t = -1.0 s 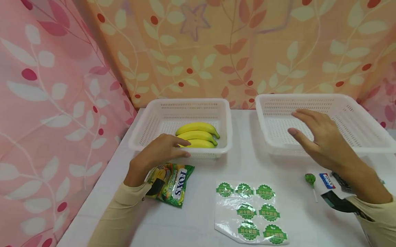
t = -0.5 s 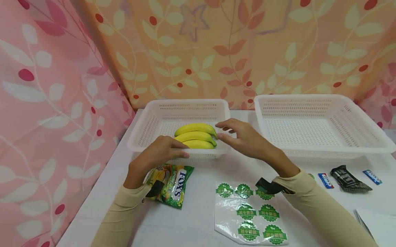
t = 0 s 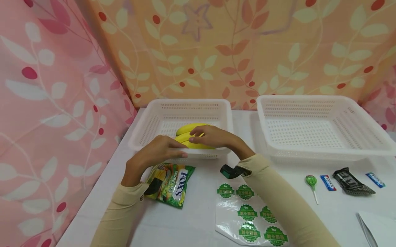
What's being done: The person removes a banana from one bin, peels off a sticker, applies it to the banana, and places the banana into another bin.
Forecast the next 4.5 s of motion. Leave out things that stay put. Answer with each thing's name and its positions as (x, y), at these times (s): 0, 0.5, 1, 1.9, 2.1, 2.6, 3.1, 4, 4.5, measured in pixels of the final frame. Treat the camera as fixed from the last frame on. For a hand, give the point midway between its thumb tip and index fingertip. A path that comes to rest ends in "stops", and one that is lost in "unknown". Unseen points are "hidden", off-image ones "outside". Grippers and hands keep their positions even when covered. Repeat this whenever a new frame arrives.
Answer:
yellow banana: (196, 144) (197, 144) (197, 143) (225, 134) (236, 148) (245, 168) (245, 166) stops
left hand: (187, 154) (187, 154) (186, 154) (186, 154) (186, 154) (187, 155) (204, 156) (227, 192) (225, 194)
right hand: (189, 139) (193, 141) (198, 144) (234, 138) (244, 152) (252, 168) (252, 165) (252, 164) (248, 164)

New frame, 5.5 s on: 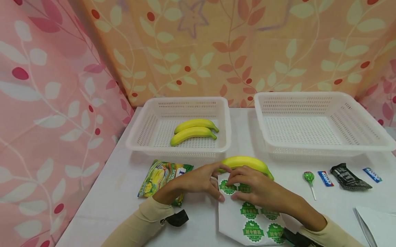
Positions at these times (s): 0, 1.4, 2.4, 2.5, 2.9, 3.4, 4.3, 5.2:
yellow banana: (245, 163) (245, 163) (246, 167) (246, 167) (246, 166) (245, 167) (252, 170) (259, 167)
round green sticker: (228, 187) (237, 167) (242, 164) (241, 164) (242, 165) (242, 166) hidden (258, 165)
left hand: (228, 186) (232, 171) (240, 165) (240, 165) (239, 168) (241, 167) (268, 152) (269, 137)
right hand: (228, 195) (241, 169) (248, 167) (248, 166) (243, 167) (243, 168) (252, 174) (267, 170)

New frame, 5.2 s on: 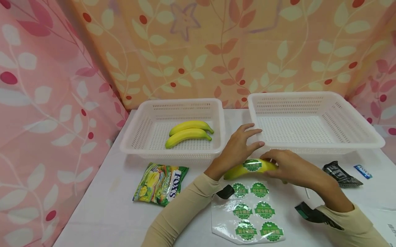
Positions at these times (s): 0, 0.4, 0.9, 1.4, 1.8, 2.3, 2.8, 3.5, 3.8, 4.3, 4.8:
yellow banana: (254, 167) (290, 149) (297, 120) (291, 131) (290, 138) (286, 140) stops
round green sticker: (252, 165) (292, 147) (298, 116) (289, 128) (287, 135) (286, 138) stops
left hand: (263, 138) (263, 138) (263, 138) (263, 138) (263, 138) (263, 138) (264, 138) (245, 159) (211, 153) (190, 152) (191, 153)
right hand: (262, 170) (302, 153) (306, 123) (300, 133) (299, 138) (292, 133) (288, 139) (288, 143) (288, 143) (288, 143) (260, 132)

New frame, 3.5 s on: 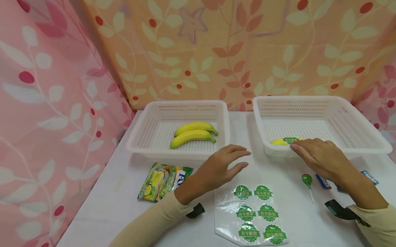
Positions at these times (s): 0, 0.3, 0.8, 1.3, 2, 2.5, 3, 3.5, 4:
left hand: (249, 161) (215, 154) (194, 153) stops
right hand: (293, 146) (292, 147) (292, 146) (264, 134) (199, 128) (194, 130) (197, 135) (199, 142) (198, 133)

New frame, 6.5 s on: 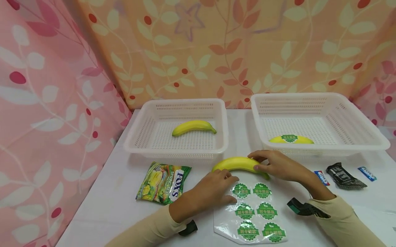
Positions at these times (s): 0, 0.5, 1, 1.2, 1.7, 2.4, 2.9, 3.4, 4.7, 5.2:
round green sticker: (241, 191) (241, 191) (237, 186) (238, 186) (239, 185) (240, 175) (242, 171) (240, 169) stops
left hand: (237, 192) (238, 192) (235, 187) (236, 185) (236, 181) (235, 187) (238, 179) (234, 172) (237, 166) (237, 168)
right hand: (250, 165) (251, 164) (248, 172) (243, 185) (238, 190) (249, 178) (248, 179) (246, 168) (245, 166) (239, 169)

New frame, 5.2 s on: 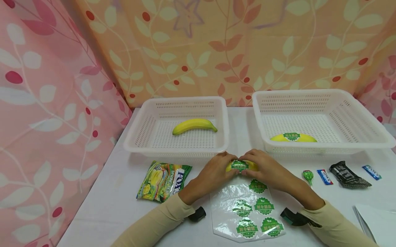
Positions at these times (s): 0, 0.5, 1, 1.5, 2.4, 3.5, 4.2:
yellow banana: (243, 166) (242, 167) (246, 168) (254, 170) (287, 160) (291, 124) (290, 129)
round green sticker: (240, 165) (239, 167) (241, 167) (257, 165) (288, 160) (290, 121) (289, 128)
left hand: (238, 167) (238, 169) (245, 166) (270, 147) (269, 139) stops
right hand: (240, 168) (240, 170) (248, 170) (257, 174) (304, 162) (304, 126) (301, 126)

